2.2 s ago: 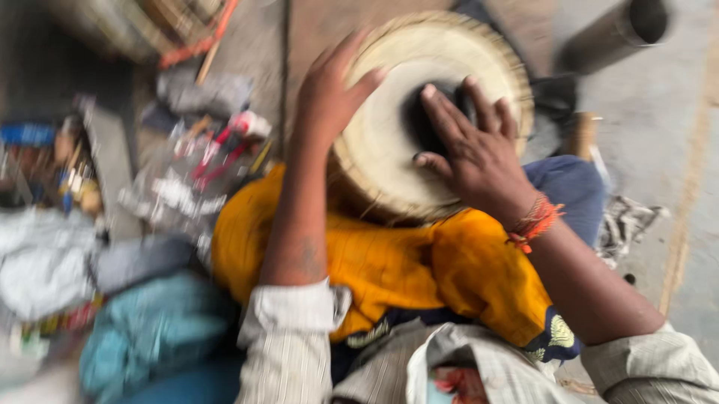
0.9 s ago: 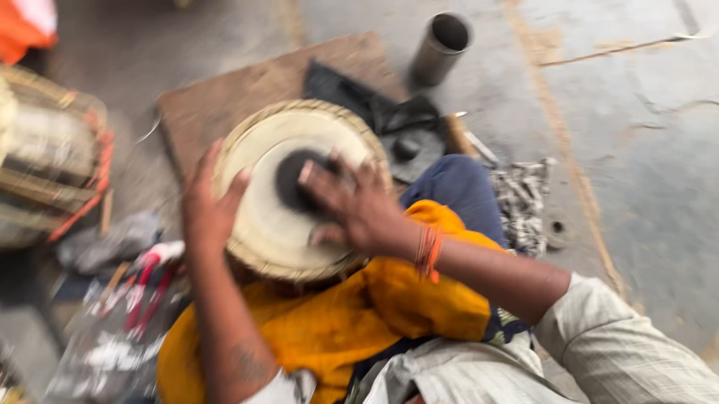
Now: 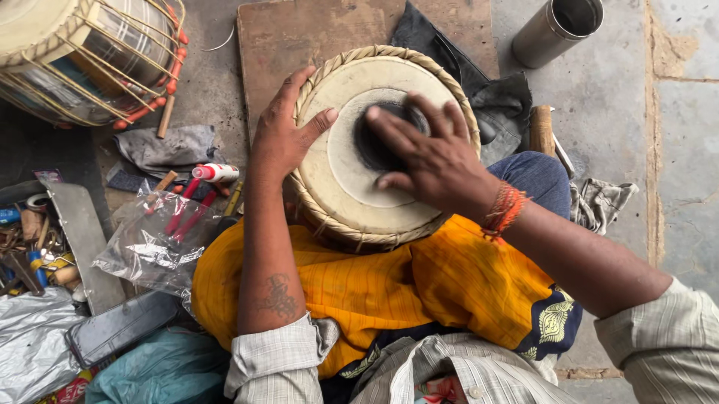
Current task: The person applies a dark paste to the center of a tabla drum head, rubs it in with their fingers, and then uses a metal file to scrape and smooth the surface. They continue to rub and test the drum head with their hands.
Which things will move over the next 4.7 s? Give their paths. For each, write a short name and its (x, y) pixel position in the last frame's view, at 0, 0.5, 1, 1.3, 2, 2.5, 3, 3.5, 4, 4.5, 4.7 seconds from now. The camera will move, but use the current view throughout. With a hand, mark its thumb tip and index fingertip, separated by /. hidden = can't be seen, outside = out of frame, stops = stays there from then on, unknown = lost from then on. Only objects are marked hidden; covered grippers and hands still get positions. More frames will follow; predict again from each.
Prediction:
left hand: (341, 112)/(309, 65) (334, 105)/(294, 76) (339, 108)/(313, 61) (333, 104)/(298, 75) (338, 99)/(316, 62) (346, 106)/(315, 53) (345, 110)/(314, 65) (333, 103)/(290, 96) (340, 99)/(315, 56) (339, 98)/(315, 57) (328, 94)/(302, 67)
right hand: (384, 203)/(379, 128) (389, 199)/(390, 126) (383, 186)/(390, 114) (400, 185)/(407, 121) (389, 211)/(402, 139) (389, 216)/(387, 137) (372, 206)/(371, 133) (466, 47)/outside (393, 207)/(385, 123) (378, 226)/(385, 143) (370, 202)/(368, 135)

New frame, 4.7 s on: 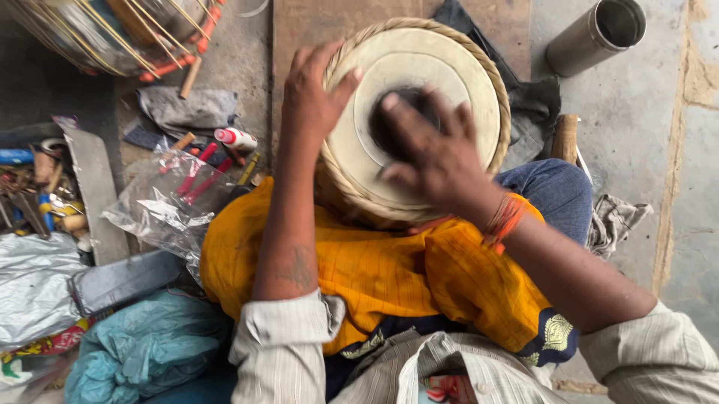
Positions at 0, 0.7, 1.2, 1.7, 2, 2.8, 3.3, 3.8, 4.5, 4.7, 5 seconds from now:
left hand: (361, 71)/(339, 40) (370, 82)/(351, 32) (365, 73)/(340, 32) (373, 77)/(355, 25) (370, 77)/(347, 34) (371, 87)/(347, 37) (360, 82)/(322, 52) (358, 69)/(343, 44) (351, 70)/(337, 47) (340, 68)/(320, 57) (361, 72)/(351, 31)
right hand: (392, 184)/(400, 115) (399, 204)/(396, 127) (393, 209)/(407, 132) (393, 195)/(400, 126) (410, 211)/(430, 134) (413, 175)/(430, 105) (411, 176)/(432, 105) (392, 221)/(410, 141) (379, 217)/(394, 139) (409, 149)/(430, 87) (386, 183)/(385, 118)

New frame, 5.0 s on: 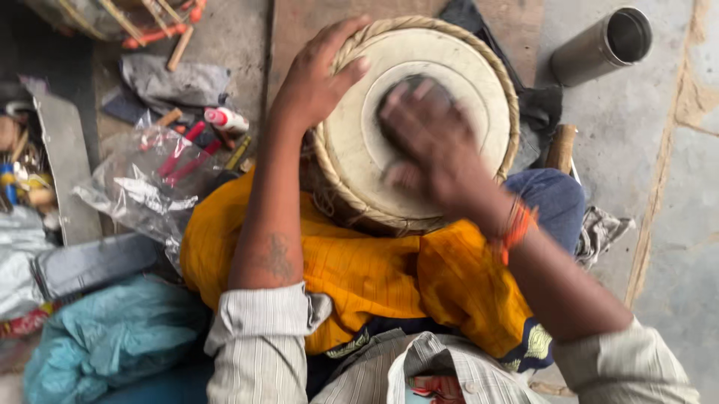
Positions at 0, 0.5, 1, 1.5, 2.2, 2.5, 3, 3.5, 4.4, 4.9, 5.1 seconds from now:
tabla drum with cream head and brown body: (415, 123) (422, 124) (422, 119) (415, 122) (421, 114) (423, 115) (422, 120) (424, 117) (414, 120) (417, 121) (422, 111)
left hand: (368, 63)/(362, 17) (354, 57)/(330, 35) (350, 58)/(345, 48) (357, 47)/(361, 16) (368, 66)/(353, 8) (363, 67)/(348, 27) (372, 61)/(347, 17) (366, 57)/(347, 27) (367, 50)/(333, 19) (350, 49)/(349, 31) (333, 51)/(323, 36)
right hand: (386, 184)/(391, 115) (407, 158)/(443, 89) (382, 234)/(388, 158) (422, 183)/(453, 119) (407, 198)/(429, 128) (409, 158)/(445, 92) (387, 225)/(383, 153) (525, 117)/(522, 89) (459, 147)/(482, 92) (390, 228)/(397, 154) (417, 165)/(449, 98)

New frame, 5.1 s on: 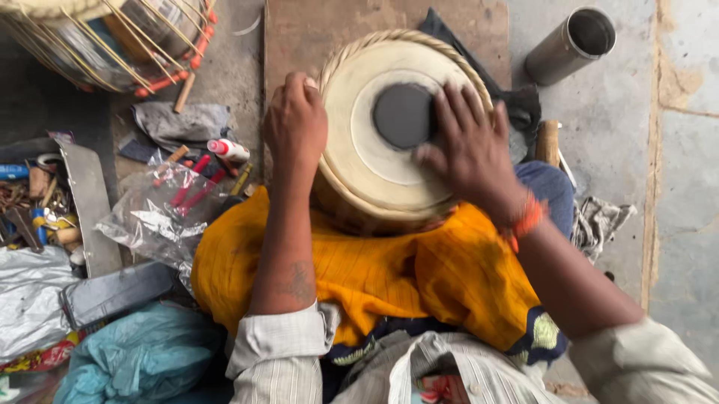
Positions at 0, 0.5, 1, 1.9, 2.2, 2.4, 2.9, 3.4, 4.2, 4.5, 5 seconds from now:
tabla drum with cream head and brown body: (404, 123) (403, 133) (401, 134) (401, 135) (400, 135) (402, 134) (397, 134) (397, 134) (401, 135) (404, 132) (398, 141)
left hand: (317, 80)/(308, 67) (325, 85)/(320, 69) (340, 76)/(334, 62) (332, 88)/(331, 65) (329, 90)/(328, 71) (327, 94)/(320, 75) (469, 330)/(491, 311) (483, 324)/(495, 304) (314, 82)/(332, 73) (317, 86)/(336, 82) (311, 92)/(325, 88)
right hand: (402, 173)/(425, 108) (379, 225)/(375, 155) (394, 179)/(405, 119) (402, 216)/(387, 162) (378, 227)/(371, 165) (387, 185)/(388, 125) (418, 165)/(422, 121) (403, 180)/(410, 130) (380, 74)/(378, 26) (321, 229)/(293, 200) (395, 110)/(392, 63)

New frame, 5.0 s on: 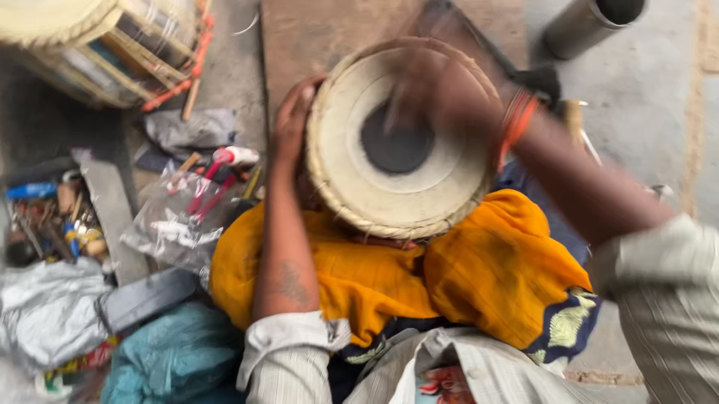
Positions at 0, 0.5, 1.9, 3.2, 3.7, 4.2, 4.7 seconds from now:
tabla drum with cream head and brown body: (401, 138) (392, 155) (398, 135) stops
crumpled stained off-white rag: (620, 220) (620, 220) (620, 220) (634, 234) (634, 238) (640, 245) (626, 234)
left hand: (310, 92)/(326, 84) (298, 104)/(310, 100) (292, 89)/(295, 80) (428, 186)/(401, 116) (426, 194)/(409, 127) (435, 194)/(411, 122) (417, 152)/(357, 98)
right hand: (397, 105)/(391, 55) (572, 16)/outside (716, 123)/(712, 120) (635, 224)/(634, 216) (627, 240)/(618, 225) (632, 223)/(637, 208) (563, 243)/(573, 233)

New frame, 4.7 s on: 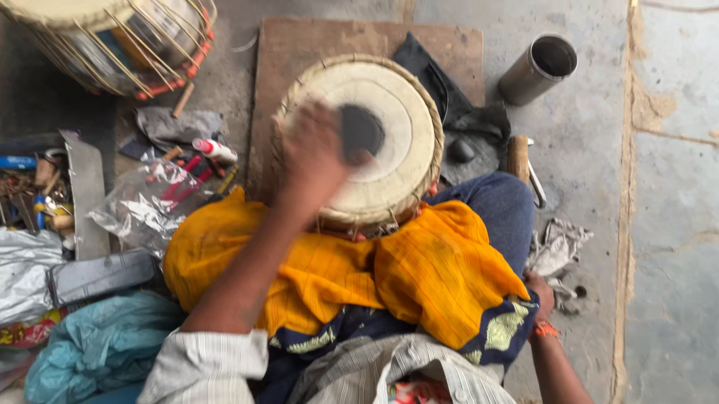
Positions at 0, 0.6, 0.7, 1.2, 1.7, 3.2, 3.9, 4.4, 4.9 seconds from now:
crumpled stained off-white rag: (556, 254) (556, 251) (558, 258) (555, 255) (553, 261) (558, 260) (556, 262) (551, 268) (545, 265)
left hand: (380, 165)/(332, 114) (430, 199)/(427, 143) (390, 134)/(373, 73) (378, 123)/(363, 61) (405, 137)/(387, 77) (444, 210)/(465, 163) (405, 161)/(383, 110) (403, 203)/(403, 141) (386, 163)/(349, 102)
right hand: (515, 272)/(526, 264) (534, 281)/(533, 271) (537, 277)/(545, 277) (531, 282)/(532, 270) (511, 287)/(516, 279) (520, 309)/(521, 293) (523, 300)/(530, 286) (532, 273)/(525, 280) (510, 280)/(511, 268)

